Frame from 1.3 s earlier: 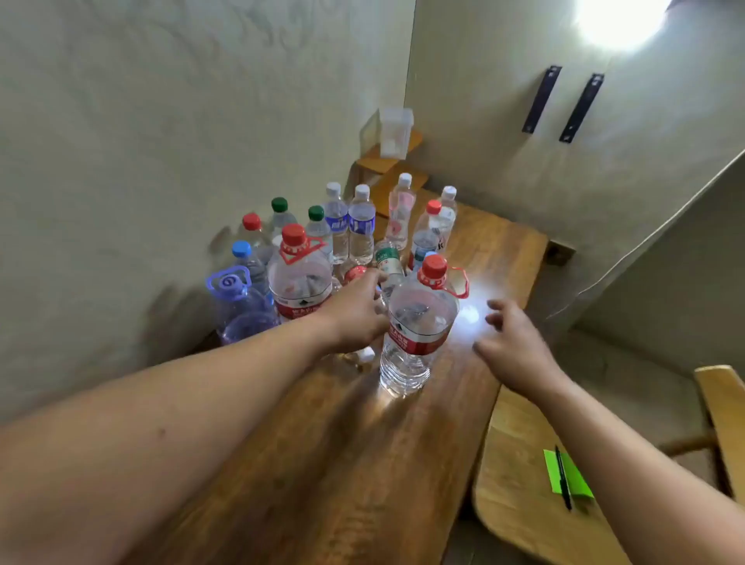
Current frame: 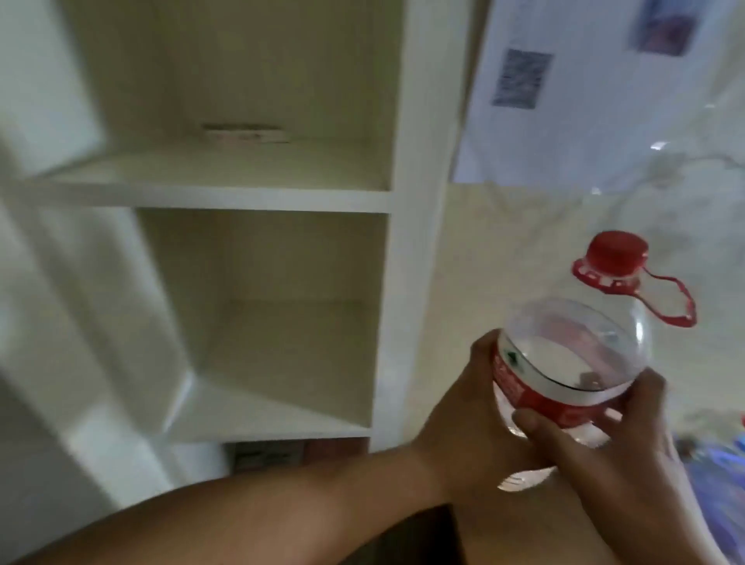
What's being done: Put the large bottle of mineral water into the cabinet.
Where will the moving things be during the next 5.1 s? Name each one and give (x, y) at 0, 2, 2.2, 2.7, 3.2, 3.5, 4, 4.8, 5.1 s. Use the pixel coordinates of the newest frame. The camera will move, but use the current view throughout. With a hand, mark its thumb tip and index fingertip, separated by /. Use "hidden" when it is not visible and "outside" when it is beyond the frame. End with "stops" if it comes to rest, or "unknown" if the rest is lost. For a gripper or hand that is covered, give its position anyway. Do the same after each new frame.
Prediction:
large clear water bottle with red cap and handle: (565, 367) (232, 253) (228, 251) stops
large clear water bottle with red cap and handle: outside outside outside outside outside outside outside (739, 539) (401, 410)
left hand: (571, 439)/(515, 323) (221, 290)/(208, 280) (221, 293)/(202, 282) (242, 297)/(237, 285) (573, 517)/(563, 509) outside outside outside/(669, 484) (395, 474)/(366, 377)
right hand: (508, 433)/(599, 358) (237, 298)/(239, 289) (244, 313)/(254, 283) (257, 304)/(257, 276) outside outside outside outside (375, 513)/(424, 364)

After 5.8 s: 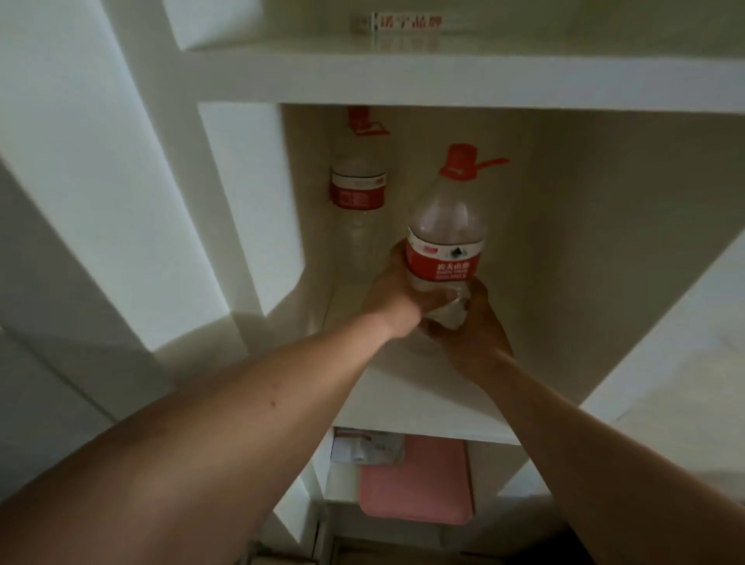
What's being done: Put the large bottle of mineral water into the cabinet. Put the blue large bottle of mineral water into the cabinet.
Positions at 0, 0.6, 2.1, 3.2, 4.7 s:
large clear water bottle with red cap and handle: (445, 254) (415, 204) hidden hidden (414, 199)
large blue Ganten water bottle: outside outside outside outside (480, 282)
left hand: (465, 297)/(419, 247) (416, 253)/(384, 230) outside outside (492, 299)/(470, 251)
right hand: (419, 323)/(460, 271) (407, 263)/(432, 247) outside outside (464, 322)/(491, 286)

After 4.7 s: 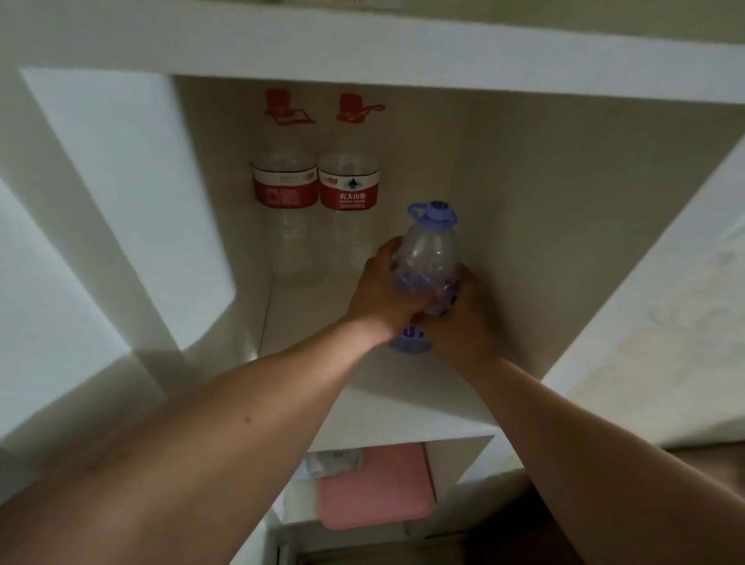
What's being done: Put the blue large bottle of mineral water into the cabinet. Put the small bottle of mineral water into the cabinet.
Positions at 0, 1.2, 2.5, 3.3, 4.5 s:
large blue Ganten water bottle: (424, 275) (400, 222) hidden hidden (404, 222)
left hand: (439, 293)/(412, 245) (400, 296)/(374, 258) outside outside outside
right hand: (413, 319)/(436, 279) (396, 273)/(429, 258) outside outside outside

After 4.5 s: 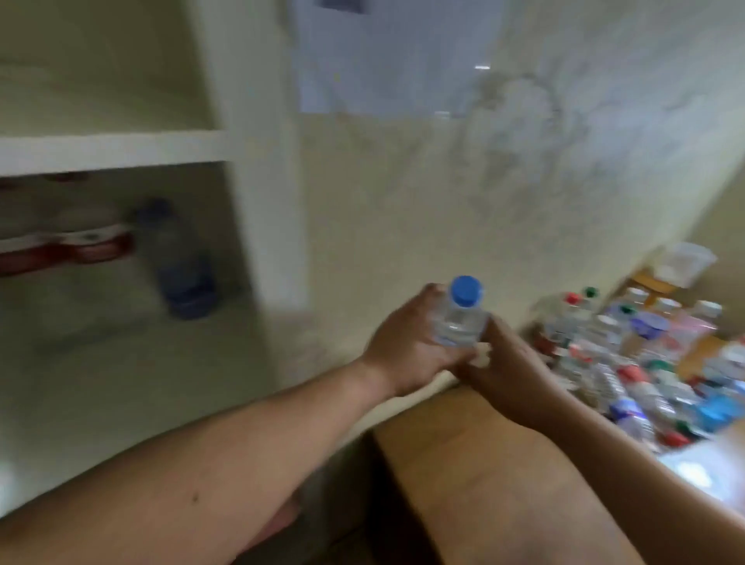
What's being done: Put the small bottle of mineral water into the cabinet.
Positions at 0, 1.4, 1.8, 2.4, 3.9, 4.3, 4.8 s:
small water bottle with blue cap and blue label: (456, 323) hidden outside stops
small water bottle with white cap and red-white label: (579, 355) (579, 355) (579, 355) (579, 355) (579, 355) (579, 355) (559, 343)

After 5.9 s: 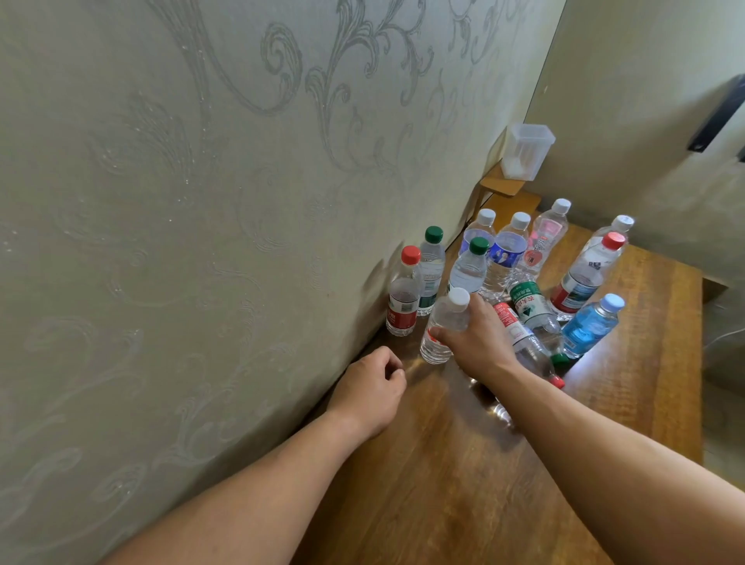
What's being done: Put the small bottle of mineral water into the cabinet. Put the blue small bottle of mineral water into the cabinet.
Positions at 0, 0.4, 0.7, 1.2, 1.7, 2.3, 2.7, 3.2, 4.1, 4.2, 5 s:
small water bottle with white cap and red-white label: (445, 326) (433, 370) (357, 456) hidden hidden outside outside outside stops
small water bottle with white cap and dark blue label: (500, 384) (500, 384) (500, 384) (500, 384) (500, 384) (500, 384) (500, 384) (500, 384) (500, 384) (500, 384) (483, 352)
left hand: (401, 367)/(405, 373) (394, 391)/(392, 387) (364, 484)/(364, 441) unknown
right hand: (432, 330)/(455, 299) (417, 378)/(438, 336) (331, 476)/(360, 390) unknown

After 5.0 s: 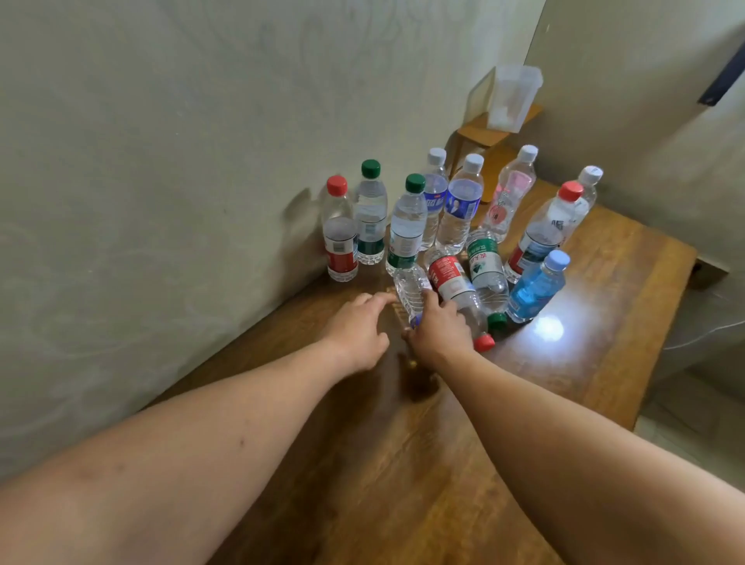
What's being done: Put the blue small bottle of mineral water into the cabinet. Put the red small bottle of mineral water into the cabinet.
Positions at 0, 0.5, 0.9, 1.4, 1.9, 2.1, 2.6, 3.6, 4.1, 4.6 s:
small water bottle with white cap and dark blue label: (416, 301) (379, 341) (218, 386) hidden hidden hidden hidden hidden hidden hidden
left hand: (385, 335)/(395, 295) (373, 366)/(386, 304) (292, 397)/(281, 350) outside unknown
right hand: (404, 332)/(428, 287) (375, 366)/(392, 317) (271, 311)/(289, 302) outside unknown

